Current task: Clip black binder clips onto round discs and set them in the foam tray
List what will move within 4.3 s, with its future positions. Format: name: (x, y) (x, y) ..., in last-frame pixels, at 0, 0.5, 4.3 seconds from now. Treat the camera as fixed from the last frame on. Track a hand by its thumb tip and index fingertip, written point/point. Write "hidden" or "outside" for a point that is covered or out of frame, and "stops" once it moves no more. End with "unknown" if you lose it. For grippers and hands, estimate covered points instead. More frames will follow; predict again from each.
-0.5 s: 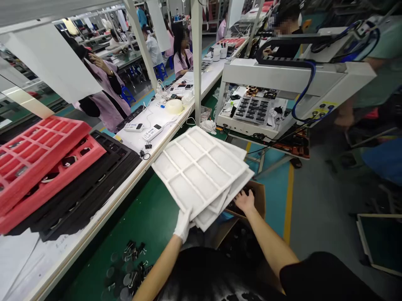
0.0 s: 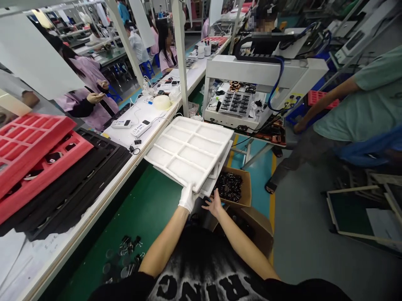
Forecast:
empty white foam tray: (190, 150) (201, 192) (163, 194)
stack of white foam trays: (200, 166) (193, 142) (195, 140)
left hand: (193, 181)/(195, 181) (179, 244)/(180, 243) (216, 275)/(212, 270)
right hand: (212, 189)/(210, 189) (242, 188)/(234, 181) (250, 295)/(251, 294)

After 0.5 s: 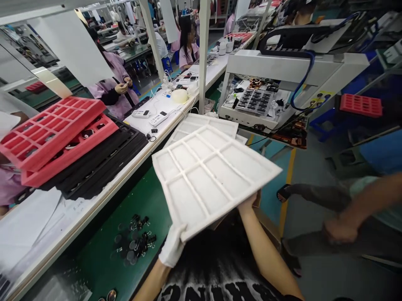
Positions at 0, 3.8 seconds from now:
empty white foam tray: (210, 178) (172, 181)
left hand: (186, 221)/(186, 221) (216, 263)/(212, 259)
right hand: (251, 182)/(243, 176) (248, 288)/(249, 288)

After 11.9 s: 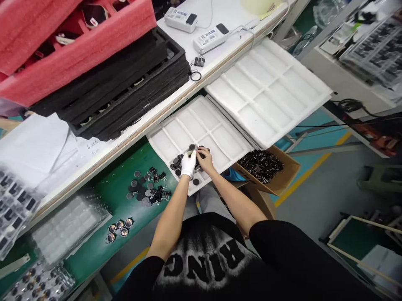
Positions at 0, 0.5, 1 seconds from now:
handful of black round discs: (189, 161) (197, 161) (201, 161)
left hand: (194, 150)/(194, 151) (190, 150)/(188, 148) (201, 155)/(198, 147)
right hand: (194, 151)/(196, 148) (204, 161)/(202, 153) (213, 169)/(216, 158)

